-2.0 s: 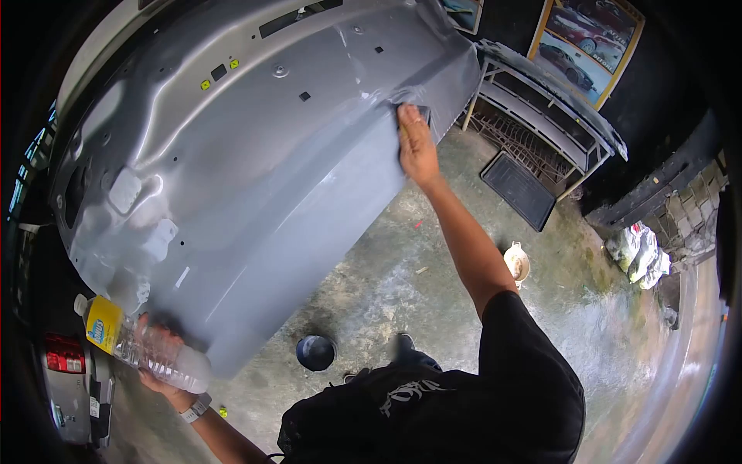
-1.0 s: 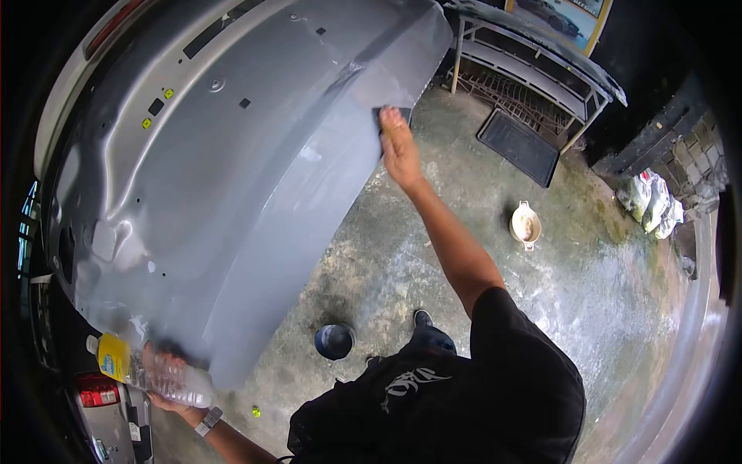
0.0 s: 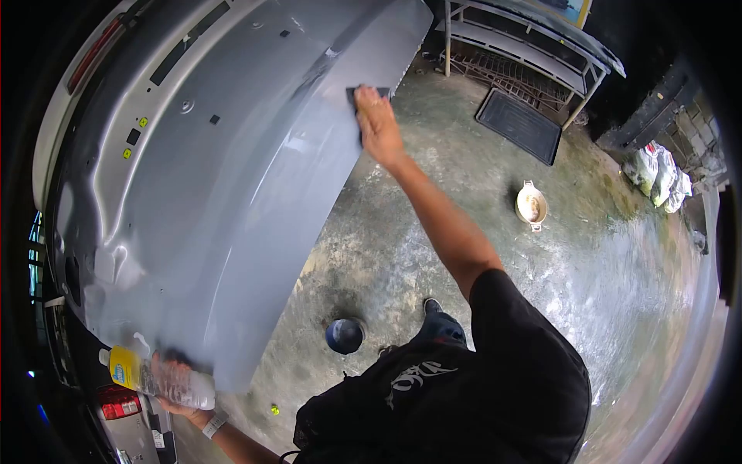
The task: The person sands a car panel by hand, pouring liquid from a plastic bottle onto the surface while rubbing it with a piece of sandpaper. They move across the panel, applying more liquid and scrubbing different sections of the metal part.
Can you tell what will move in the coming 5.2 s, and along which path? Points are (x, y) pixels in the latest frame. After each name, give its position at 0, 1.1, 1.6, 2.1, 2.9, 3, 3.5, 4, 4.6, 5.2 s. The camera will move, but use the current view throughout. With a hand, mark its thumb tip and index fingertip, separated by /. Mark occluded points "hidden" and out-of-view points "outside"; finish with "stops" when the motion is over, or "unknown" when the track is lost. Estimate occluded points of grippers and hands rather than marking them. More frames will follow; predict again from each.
clear plastic bottle with yellow label: (156, 377) (158, 377) (155, 377) (166, 362) (134, 393) (137, 388) (133, 430) (134, 439) (153, 406) (247, 431)
dark sandpaper pad: (368, 101) (353, 72) (330, 145) (276, 276) (214, 298) (207, 348) (203, 388) (206, 370) (223, 388) (223, 387)
left hand: (157, 394)/(155, 352) (161, 395)/(154, 351) (159, 395)/(156, 351) (174, 386)/(173, 356) (151, 415)/(120, 383) (143, 412)/(114, 383) (118, 425)/(116, 422) (121, 434)/(118, 431) (169, 422)/(151, 400) (258, 437)/(245, 431)
right hand: (357, 121)/(347, 98) (343, 87)/(332, 68) (321, 167)/(304, 146) (285, 287)/(257, 277) (222, 312)/(198, 301) (216, 352)/(192, 347) (208, 389)/(190, 384) (210, 374)/(194, 364) (223, 387)/(209, 382) (222, 390)/(210, 383)

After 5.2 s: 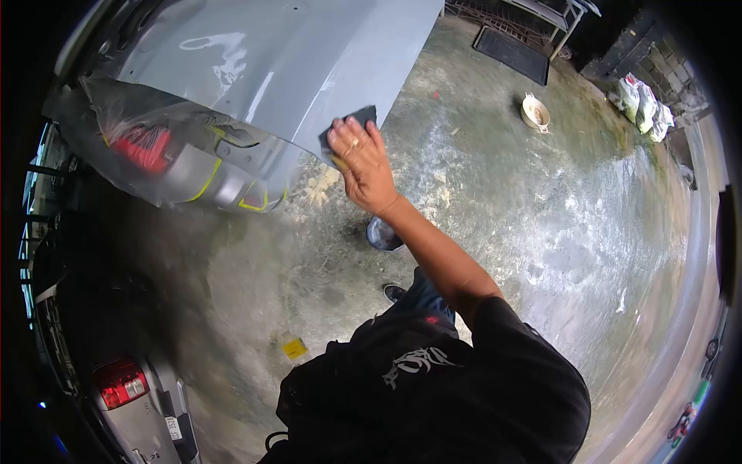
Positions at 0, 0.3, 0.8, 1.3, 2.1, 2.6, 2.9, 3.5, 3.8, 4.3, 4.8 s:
clear plastic bottle with yellow label: (298, 353) (286, 346) (294, 340) (278, 339) (286, 340) (291, 338) (289, 330) (301, 323) (318, 321) (297, 312) (261, 289)
dark sandpaper pad: (349, 133) (352, 126) (381, 93) (408, 78) (361, 168) (370, 134) (406, 37) (402, 5) (310, 72) (272, 55) (269, 32)
left hand: (315, 357)/(294, 356) (308, 350)/(285, 349) (314, 344)/(290, 340) (303, 345)/(280, 340) (306, 346)/(283, 343) (311, 341)/(289, 339) (313, 334)/(291, 333) (328, 326)/(306, 329) (337, 323)/(315, 327) (314, 315)/(296, 317) (280, 295)/(263, 293)
right hand: (338, 152)/(329, 126) (340, 138)/(335, 110) (367, 108)/(365, 81) (390, 95)/(393, 70) (356, 176)/(353, 150) (365, 143)/(362, 116) (396, 44)/(393, 23) (391, 14)/outside (323, 92)/(295, 78) (286, 69)/(258, 60) (284, 48)/(254, 42)

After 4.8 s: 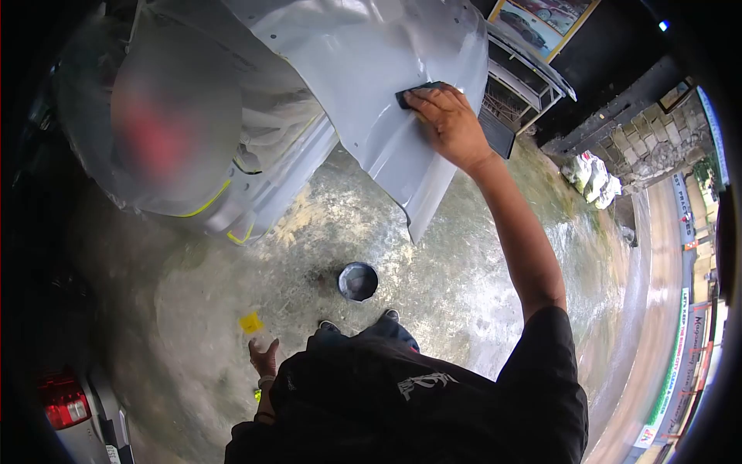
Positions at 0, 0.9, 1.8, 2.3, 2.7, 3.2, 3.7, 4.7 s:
clear plastic bottle with yellow label: (254, 331) (273, 337) (280, 364) (280, 366) (276, 360) (274, 345) (255, 310) (339, 95)
dark sandpaper pad: (421, 99) (392, 140) (382, 139) (389, 119) (407, 162) (413, 156) (415, 154) (432, 146)
left hand: (277, 340)/(254, 335) (296, 341)/(275, 340) (302, 363)/(284, 368) (299, 365)/(281, 369) (299, 361)/(279, 364) (297, 348)/(276, 349) (283, 313)/(256, 309) (249, 105)/(354, 18)
right hand: (424, 120)/(403, 99) (394, 168)/(368, 148) (386, 152)/(335, 146) (407, 128)/(372, 111) (417, 179)/(387, 164) (418, 177)/(393, 159) (411, 183)/(394, 164) (426, 159)/(414, 144)

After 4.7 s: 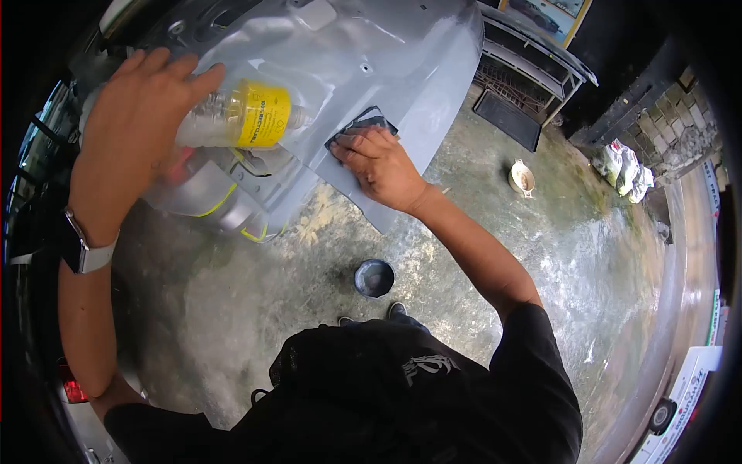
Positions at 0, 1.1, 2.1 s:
clear plastic bottle with yellow label: (220, 116) (250, 85) (262, 366)
dark sandpaper pad: (362, 133) (355, 150) (376, 148)
left hand: (165, 139)/(212, 61) (174, 94)/(249, 28) (285, 352)/(267, 356)
right hand: (358, 147)/(342, 135) (356, 173)/(338, 159) (382, 171)/(361, 158)

